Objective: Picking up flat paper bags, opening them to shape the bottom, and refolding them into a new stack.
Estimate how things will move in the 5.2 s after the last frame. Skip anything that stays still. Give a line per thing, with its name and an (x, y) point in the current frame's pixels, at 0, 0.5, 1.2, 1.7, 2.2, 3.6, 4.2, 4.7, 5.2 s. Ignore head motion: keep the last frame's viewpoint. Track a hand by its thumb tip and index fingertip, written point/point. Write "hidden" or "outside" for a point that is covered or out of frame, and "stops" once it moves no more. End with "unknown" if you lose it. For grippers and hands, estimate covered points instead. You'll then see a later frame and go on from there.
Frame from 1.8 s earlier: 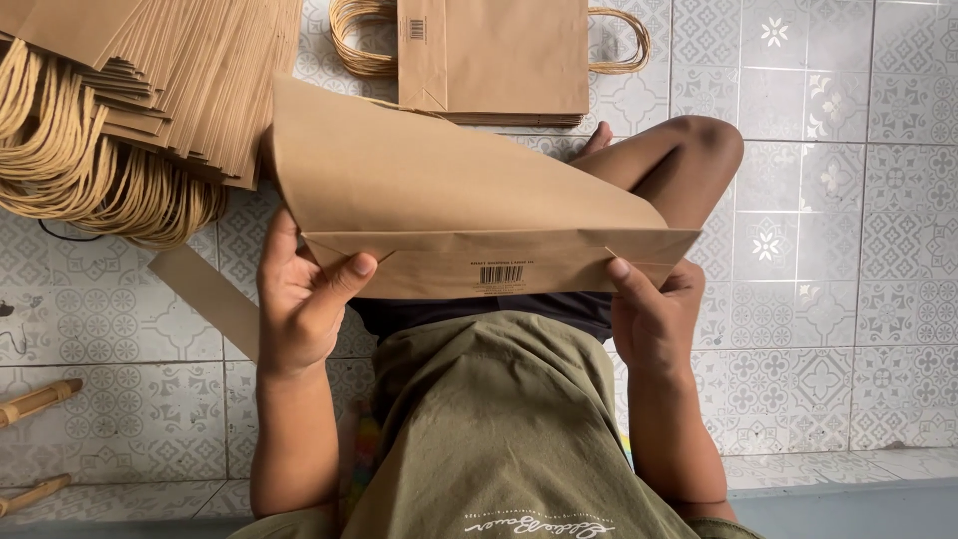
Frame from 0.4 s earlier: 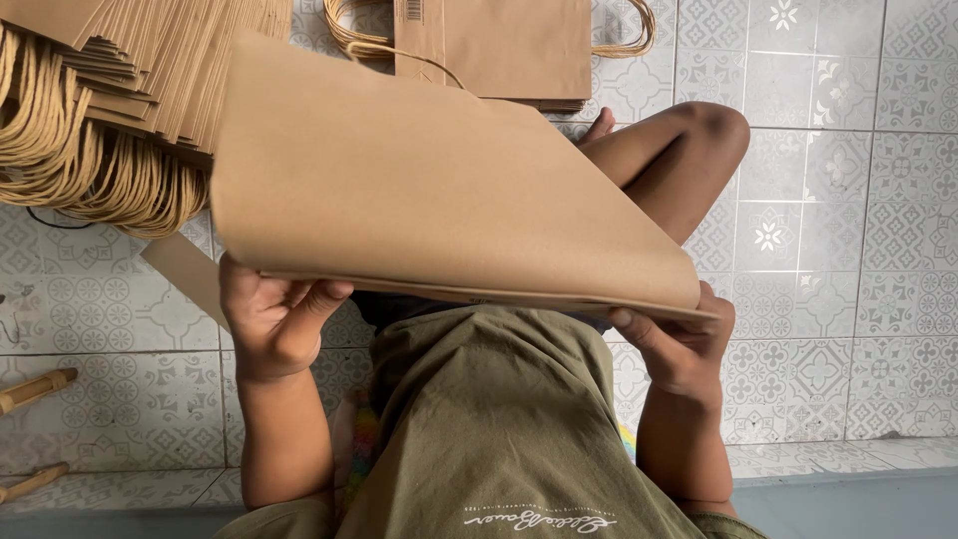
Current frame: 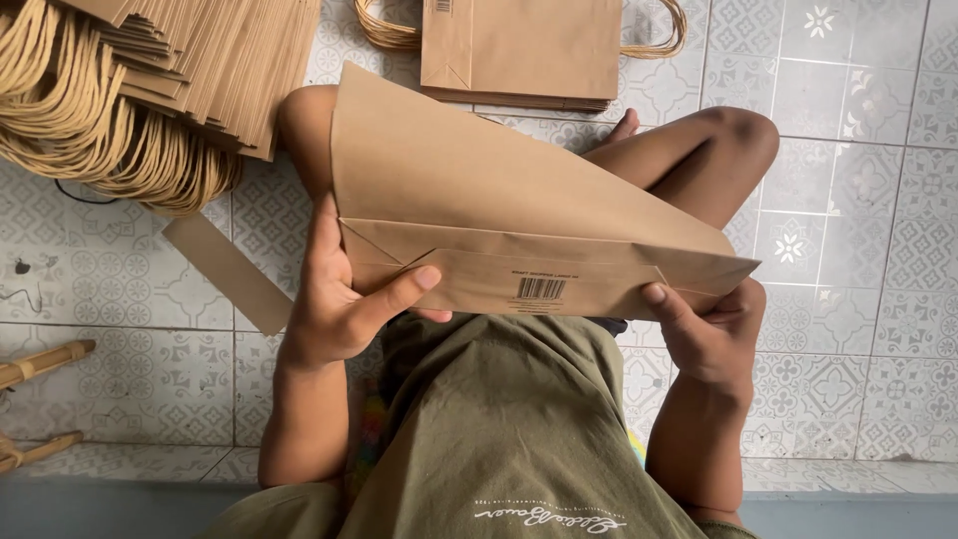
brown paper bag with handles: (501, 195) (528, 172) (609, 184) (478, 122) (492, 139) outside outside outside outside
small stack of brown paper bags: (521, 33) (521, 33) (521, 33) (521, 33) (521, 33) (521, 33) outside outside outside
left hand: (427, 276)/(379, 167) (455, 241)/(428, 158) (492, 224)/(491, 205) (382, 205)/(340, 104) (363, 178)/(390, 110) (581, 41)/(597, 9) (617, 48)/(621, 43) (629, 22)/(625, 19) (630, 20)/(635, 8)
right hand: (649, 291)/(663, 269) (689, 238)/(687, 216) (574, 257)/(614, 200) (727, 167)/(674, 132) (621, 112)/(633, 84) outside/(670, 1) outside outside (651, 30)/(668, 21)

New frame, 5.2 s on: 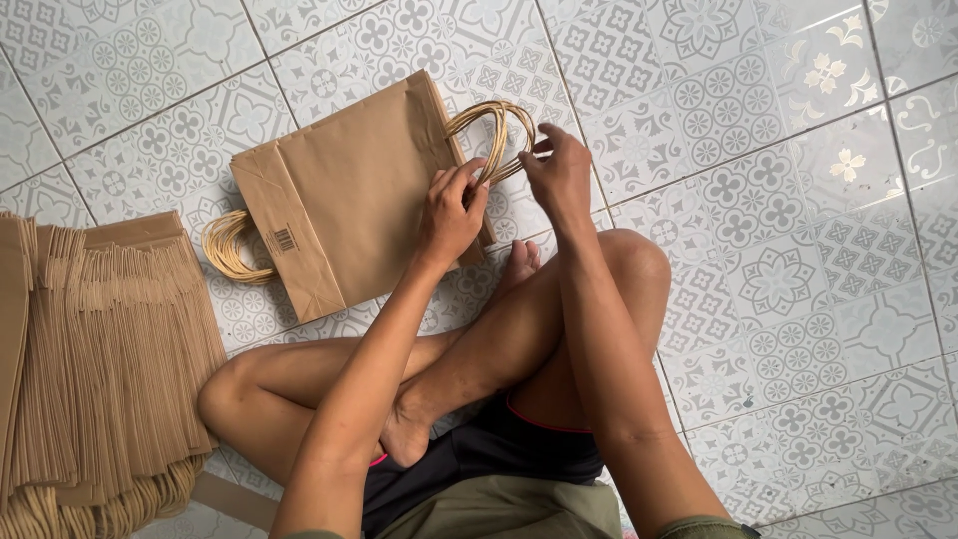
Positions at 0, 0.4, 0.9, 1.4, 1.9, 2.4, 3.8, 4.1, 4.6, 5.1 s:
brown paper bag with handles: (356, 198) (357, 195) (353, 195) (350, 197) (348, 197) (343, 201) (353, 206) (365, 201) (366, 222) (353, 213)
small stack of brown paper bags: (362, 202) (363, 201) (361, 199) (359, 200) (358, 200) (354, 202) (364, 207) (369, 203) (387, 215) (373, 206)
left hand: (486, 182)/(485, 165) (499, 179)/(488, 178) (488, 176)/(472, 193) (489, 177)/(486, 184) (473, 174)/(474, 181) (478, 177)/(477, 175) (492, 201)/(479, 174) (425, 236)/(413, 212) (319, 293)/(310, 271) (320, 292)/(323, 273)
right hand: (523, 157)/(542, 127) (536, 123)/(517, 128) (525, 150)/(539, 132) (534, 124)/(536, 122) (523, 143)/(530, 131) (485, 144)/(482, 123) (488, 156)/(494, 129) (527, 142)/(540, 130) (426, 252)/(421, 228) (345, 310)/(326, 286)

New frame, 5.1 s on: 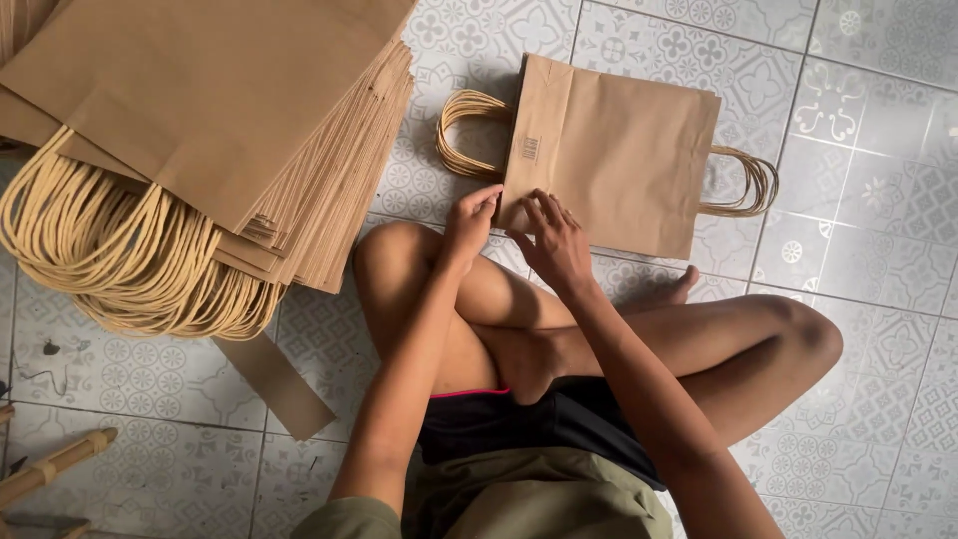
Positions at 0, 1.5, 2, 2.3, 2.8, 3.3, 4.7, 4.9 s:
brown paper bag with handles: (609, 157) (616, 152) (619, 152) (619, 152) (621, 150) (622, 150) (630, 153) (630, 154)
left hand: (497, 199)/(506, 185) (490, 195)/(503, 179) (494, 191)/(499, 169) (494, 189)/(499, 168) (492, 187)/(499, 170) (499, 187)/(503, 174) (505, 190)/(508, 172) (523, 205)/(514, 175)
right hand: (513, 231)/(522, 200) (530, 221)/(536, 198) (525, 223)/(537, 198) (520, 221)/(535, 197) (519, 221)/(537, 197) (522, 222)/(539, 197) (540, 218)/(555, 195) (540, 218)/(554, 194)

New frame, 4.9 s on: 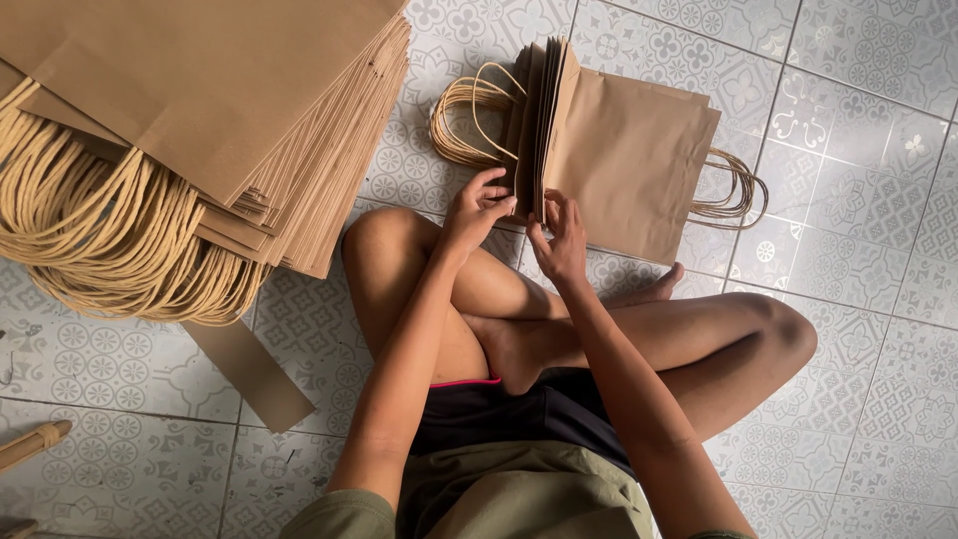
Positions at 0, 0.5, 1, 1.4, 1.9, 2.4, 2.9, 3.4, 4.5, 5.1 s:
brown paper bag with handles: (621, 159) (621, 159) (624, 156) (612, 149) (612, 145) (627, 148) (610, 139) (624, 133) (616, 148) (634, 173)
small stack of brown paper bags: (606, 162) (606, 162) (613, 159) (612, 154) (611, 150) (626, 153) (609, 144) (623, 138) (615, 153) (633, 179)
left hand: (513, 203)/(504, 172) (509, 209)/(515, 187) (494, 209)/(507, 190) (507, 190)/(484, 163) (506, 185)/(496, 179) (530, 147)/(528, 117) (538, 6)/outside (558, 12)/(539, 5) (524, 110)/(511, 120) (388, 80)/(402, 56)
right hand: (531, 217)/(546, 194) (535, 215)/(547, 194) (522, 220)/(542, 197) (635, 206)/(645, 201) (659, 208)/(677, 213) (674, 200)/(682, 204) (677, 186)/(671, 205) (702, 186)/(704, 202) (686, 154)/(686, 170) (612, 8)/(619, 5)

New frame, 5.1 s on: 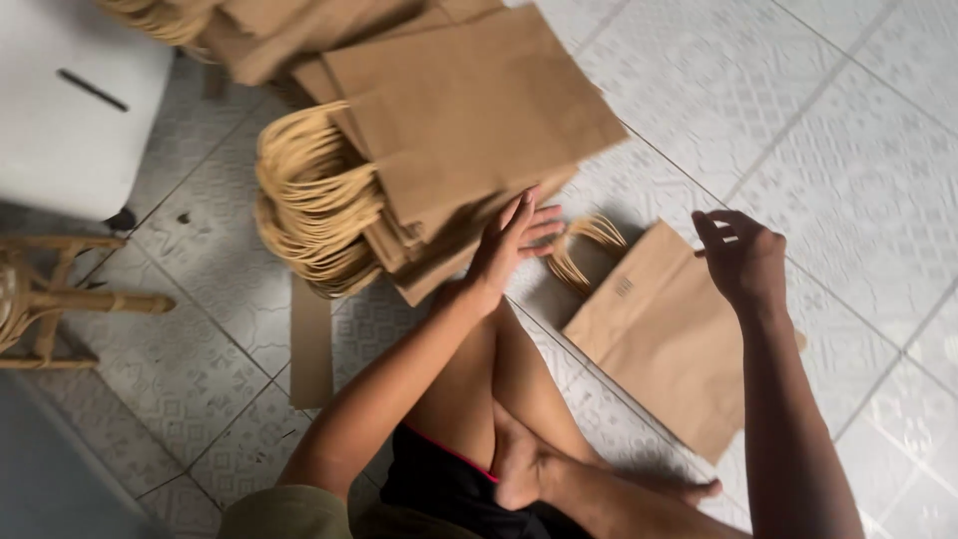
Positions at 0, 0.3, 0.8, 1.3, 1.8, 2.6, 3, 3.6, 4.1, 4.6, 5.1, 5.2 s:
brown paper bag with handles: (472, 112) (474, 127) (537, 177) (633, 346) (561, 466) outside outside outside outside outside outside outside
left hand: (525, 199)/(541, 191) (475, 192)/(525, 204) (505, 262)/(511, 264) (567, 446)/(560, 387) (468, 463)/(487, 439) (513, 508)/(488, 506) outside outside outside outside outside outside
right hand: (700, 224)/(707, 225) (608, 114)/(618, 133) (637, 250)/(664, 229) (625, 491)/(649, 480) outside outside outside outside outside outside outside outside

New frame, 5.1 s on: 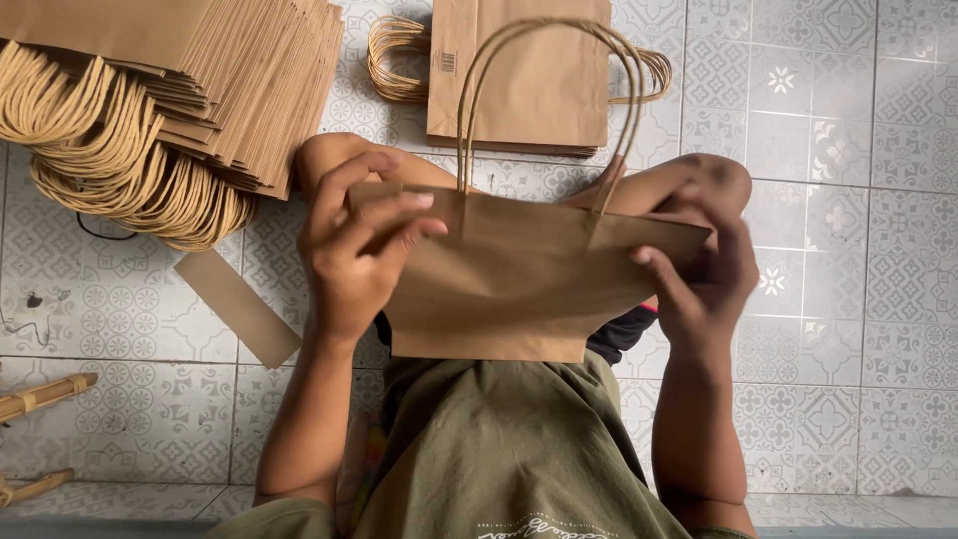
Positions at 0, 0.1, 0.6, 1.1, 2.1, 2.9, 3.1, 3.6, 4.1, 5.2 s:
brown paper bag with handles: (509, 277) (508, 271) (496, 154) (568, 139) (545, 209) (529, 241) (522, 236) (523, 242) (488, 239) (592, 103)
left hand: (437, 212)/(423, 193) (426, 194)/(416, 200) (295, 92)/(255, 103) (517, 263)/(529, 242) (402, 252)/(398, 204) (453, 353)/(440, 251) (482, 370)/(483, 253) (491, 376)/(496, 278) (412, 352)/(423, 265) (423, 157)/(406, 110)
right hand: (636, 248)/(689, 194) (616, 265)/(691, 168) (598, 281)/(658, 198) (534, 328)/(496, 294) (612, 319)/(679, 277) (676, 264)/(773, 231) (583, 339)/(584, 270) (501, 403)/(504, 319) (706, 176)/(637, 149) (671, 176)/(695, 132)

